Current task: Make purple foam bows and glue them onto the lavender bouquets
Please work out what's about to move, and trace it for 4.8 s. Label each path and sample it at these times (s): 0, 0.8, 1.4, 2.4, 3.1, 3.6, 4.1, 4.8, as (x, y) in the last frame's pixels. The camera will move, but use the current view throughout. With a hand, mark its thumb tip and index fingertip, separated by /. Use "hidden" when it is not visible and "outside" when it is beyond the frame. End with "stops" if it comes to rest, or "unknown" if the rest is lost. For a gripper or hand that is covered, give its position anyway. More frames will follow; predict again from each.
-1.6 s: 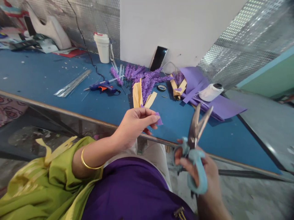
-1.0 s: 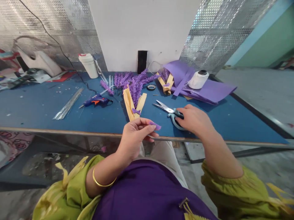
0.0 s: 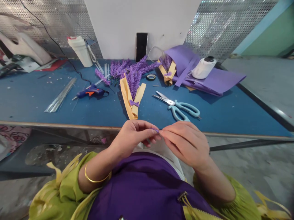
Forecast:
light blue scissors: (175, 105) (175, 105) (175, 105) (175, 105) (175, 105) (175, 105) (171, 114) (162, 140)
small purple foam strip: (157, 130) (158, 134) (154, 137) (149, 134) (138, 121) (134, 123) (126, 125) (123, 130)
left hand: (160, 132)/(160, 133) (156, 134)/(157, 135) (158, 140)/(156, 138) (154, 133)/(152, 135) (137, 120)/(136, 126) (133, 120)/(132, 127) (128, 125)/(126, 126) (128, 130)/(127, 131)
right hand: (165, 136)/(160, 135) (162, 136)/(161, 134) (162, 138)/(162, 142) (156, 134)/(155, 139) (178, 113)/(179, 109) (180, 112)/(181, 104) unknown

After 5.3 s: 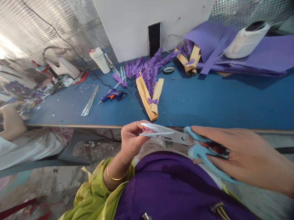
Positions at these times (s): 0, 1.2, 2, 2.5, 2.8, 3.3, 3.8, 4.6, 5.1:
light blue scissors: (194, 142) (198, 143) (206, 116) (211, 98) (209, 96) stops
small purple foam strip: (147, 129) (150, 129) (154, 126) (150, 123) (152, 125) (159, 131) (165, 131) (166, 131) (174, 118)
left hand: (153, 132)/(149, 132) (155, 132)/(153, 133) (155, 126)/(154, 127) (146, 119)/(155, 131) (150, 122)/(152, 138) (159, 126)/(155, 143) (147, 117)/(157, 131) (165, 128)/(165, 132) (136, 114)/(140, 117)
right hand: (199, 148)/(185, 131) (207, 146)/(190, 133) (198, 124)/(202, 113) (212, 104)/(217, 97) (212, 101)/(215, 99) (183, 112)/(180, 109) (169, 132)/(171, 137) (166, 132)/(169, 129) (174, 119)/(178, 115)

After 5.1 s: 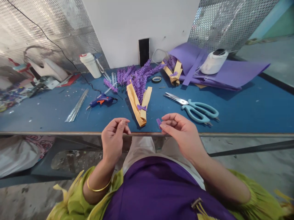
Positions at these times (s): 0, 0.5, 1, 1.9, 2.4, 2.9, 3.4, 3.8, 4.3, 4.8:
small purple foam strip: (159, 123) (157, 124) (163, 116) (167, 118) (167, 116) (165, 113) (164, 108) stops
small purple foam strip: hidden hidden hidden (148, 91) (146, 95) (147, 90) (154, 124) (157, 130) stops
lavender bouquet in yellow wrap: (139, 99) (139, 99) (139, 99) (128, 100) (122, 101) stops
left hand: (124, 120)/(128, 122) (152, 126)/(149, 123) (139, 101)/(143, 102) (137, 96)/(138, 96) (144, 92)/(145, 93) (142, 91)/(144, 91) (159, 121)/(155, 125) (160, 128)/(157, 131) (157, 127)/(159, 131) (162, 133)/(161, 135)
right hand: (159, 124)/(163, 120) (158, 124)/(161, 121) (165, 115)/(166, 113) (170, 116)/(169, 114) (170, 113)/(170, 112) (167, 111)/(168, 110) (168, 106)/(164, 106) (173, 121)/(168, 119) (163, 133)/(161, 135) (165, 133)/(162, 134)

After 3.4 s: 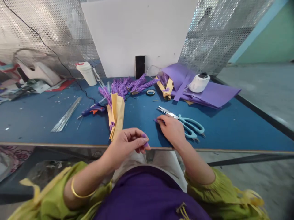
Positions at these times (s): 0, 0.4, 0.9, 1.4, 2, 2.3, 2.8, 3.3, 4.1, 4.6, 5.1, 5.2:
small purple foam strip: (146, 141) (149, 146) (151, 146) (149, 146) (149, 148) (149, 148) (151, 149) (150, 155) (150, 155) (148, 152) (143, 144) (143, 145)
left hand: (151, 139)/(147, 142) (152, 145)/(149, 147) (149, 144)/(151, 147) (153, 149)/(152, 150) (153, 150)/(153, 153) (154, 149)/(154, 153) (151, 149)/(153, 152) (156, 157)/(154, 158) (154, 155)/(152, 160) (149, 152)/(149, 156) (144, 143)/(143, 147) (144, 144)/(144, 147)
right hand: (160, 120)/(156, 120) (163, 137)/(160, 135) (154, 148)/(153, 151) (156, 149)/(154, 150) (158, 155)/(153, 152) (158, 158)/(152, 153) (156, 152)/(155, 153) (158, 156)/(159, 161) (158, 157)/(159, 164) (156, 152)/(156, 156) (184, 125)/(185, 122) (185, 125)/(185, 123)

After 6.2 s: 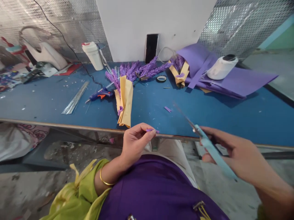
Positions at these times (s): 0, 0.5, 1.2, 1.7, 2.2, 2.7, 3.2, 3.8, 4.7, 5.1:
light blue scissors: (203, 137) (189, 153) (190, 155) (188, 156) (189, 149) (199, 107) stops
small purple foam strip: (153, 131) (154, 134) (153, 134) (153, 134) (154, 133) (152, 134) (151, 134) (152, 135) (155, 135) (165, 128)
left hand: (155, 131)/(155, 134) (156, 135)/(155, 136) (157, 136)/(156, 136) (157, 135)/(158, 135) (157, 134)/(156, 136) (149, 128)/(151, 137) (151, 130)/(149, 138) (152, 130)/(151, 140) (154, 133)/(153, 137) (132, 130)/(135, 143)
right hand: (197, 151)/(196, 129) (186, 166)/(181, 140) (190, 169)/(180, 143) (189, 168)/(181, 145) (191, 159)/(184, 141) (199, 112)/(203, 104) (178, 119)/(176, 119) (162, 135)/(160, 140) (155, 138)/(156, 138) (165, 131)/(165, 128)

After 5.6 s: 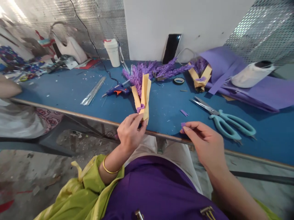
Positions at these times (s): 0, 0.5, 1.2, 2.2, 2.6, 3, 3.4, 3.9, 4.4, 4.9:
small purple foam strip: (183, 125) (186, 116) (182, 121) (189, 116) (184, 117) (193, 113) (191, 113) (191, 113) hidden hidden
lavender bouquet in yellow wrap: (141, 96) (166, 102) (166, 103) (167, 103) (168, 102) stops
blue hot glue gun: (118, 90) (118, 90) (118, 90) (118, 90) (118, 90) (118, 90) (119, 89) (117, 88) (117, 80) (140, 73)
left hand: (144, 120)/(144, 115) (179, 132)/(179, 130) (165, 116)/(171, 114) (130, 97)/(132, 95) (174, 115)/(177, 110) (175, 114)/(176, 108) (118, 90)/(116, 85) (113, 90)/(115, 88) (112, 83)/(116, 73) (129, 84)/(136, 63)
right hand: (184, 127)/(182, 127) (187, 119)/(188, 118) (184, 123)/(180, 119) (191, 118)/(192, 113) (187, 120)/(186, 116) (197, 116)/(194, 113) (202, 110)/(201, 105) (194, 109)/(193, 105) (160, 104)/(157, 100) (135, 76)/(135, 79)

